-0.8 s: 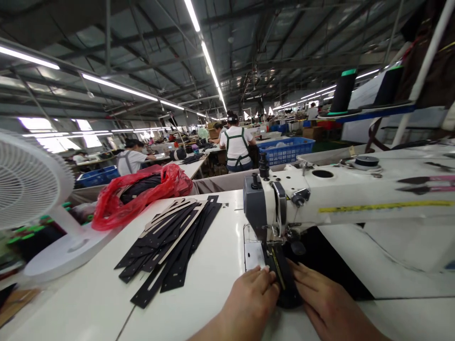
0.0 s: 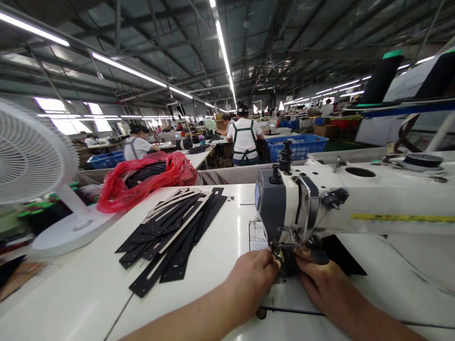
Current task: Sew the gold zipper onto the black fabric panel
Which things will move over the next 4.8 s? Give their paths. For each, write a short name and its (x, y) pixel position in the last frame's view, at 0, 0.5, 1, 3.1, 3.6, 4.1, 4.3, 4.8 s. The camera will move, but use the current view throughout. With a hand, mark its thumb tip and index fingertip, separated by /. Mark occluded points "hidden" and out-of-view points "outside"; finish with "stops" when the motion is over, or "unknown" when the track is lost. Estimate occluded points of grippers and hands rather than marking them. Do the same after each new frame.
black fabric panel with gold zipper: (313, 252) (312, 249) (313, 248) hidden (360, 301) (347, 313) (353, 314) (357, 306)
right hand: (305, 268)/(285, 258) (301, 261)/(288, 257) (299, 258)/(290, 260) unknown

